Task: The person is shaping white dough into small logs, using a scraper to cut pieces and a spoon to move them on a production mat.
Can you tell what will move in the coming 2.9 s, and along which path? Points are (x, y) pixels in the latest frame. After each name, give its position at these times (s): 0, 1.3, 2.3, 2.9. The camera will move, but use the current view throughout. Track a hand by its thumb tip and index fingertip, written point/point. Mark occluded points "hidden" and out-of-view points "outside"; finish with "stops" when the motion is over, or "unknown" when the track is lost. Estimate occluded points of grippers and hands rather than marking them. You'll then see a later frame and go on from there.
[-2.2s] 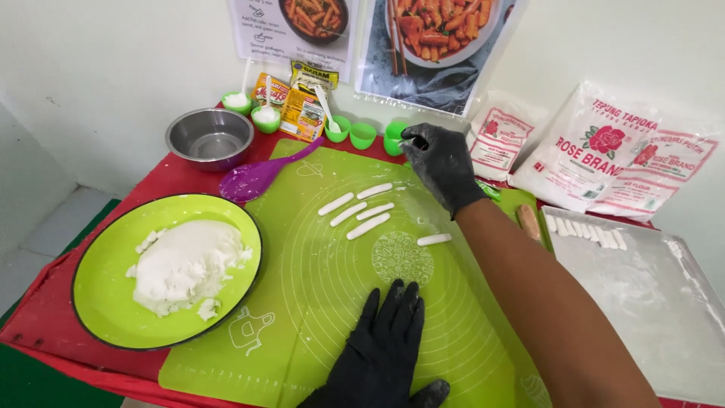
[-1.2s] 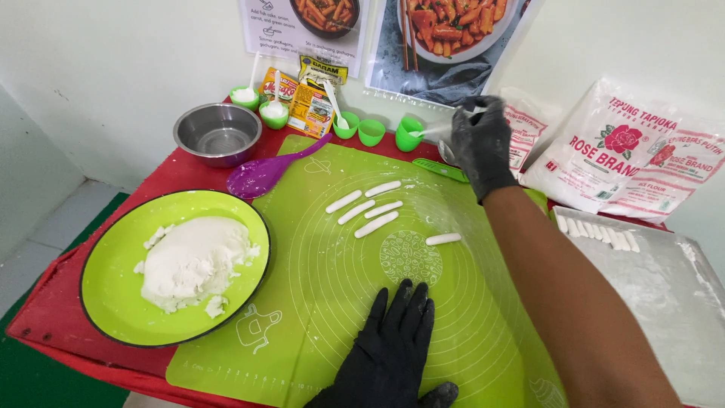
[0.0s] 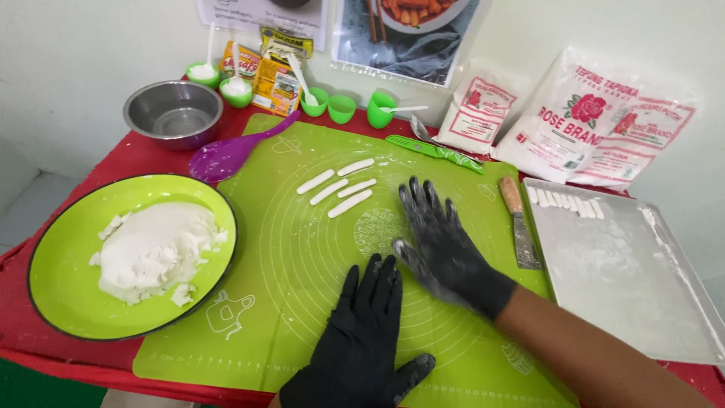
right hand: (396, 242)/(402, 187) (367, 158)/(361, 110) (390, 228)/(379, 185) (392, 216)/(382, 170)

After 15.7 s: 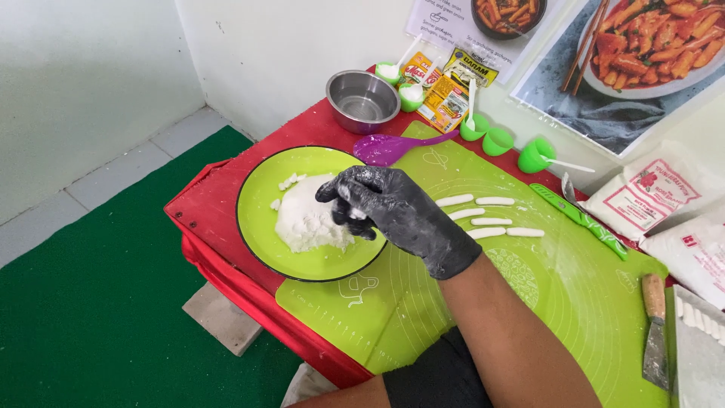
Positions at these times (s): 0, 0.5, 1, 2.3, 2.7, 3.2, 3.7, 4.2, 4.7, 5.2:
small lump of white dough: (357, 212) (368, 174) hidden (629, 348) (630, 348) (631, 349) (632, 350) hidden hidden hidden
right hand: (343, 179)/(329, 199) (366, 162)/(351, 154) (475, 184)/(494, 202) (620, 322)/(600, 336) (616, 329)/(583, 336) (604, 332)/(584, 343) (640, 324)/(662, 296) (587, 333)/(561, 306) (595, 337)/(561, 329) (607, 333)/(577, 358)

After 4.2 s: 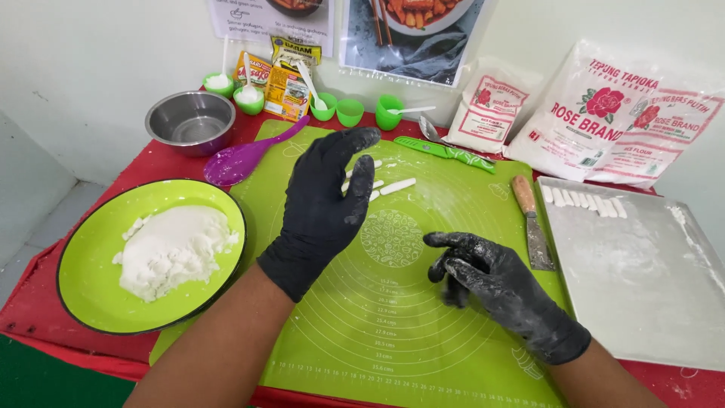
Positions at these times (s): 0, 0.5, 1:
left hand: (366, 162)/(372, 137) (344, 148)/(353, 120) (340, 145)/(350, 119)
right hand: (451, 260)/(431, 244) (451, 262)/(430, 266) (468, 252)/(457, 284)

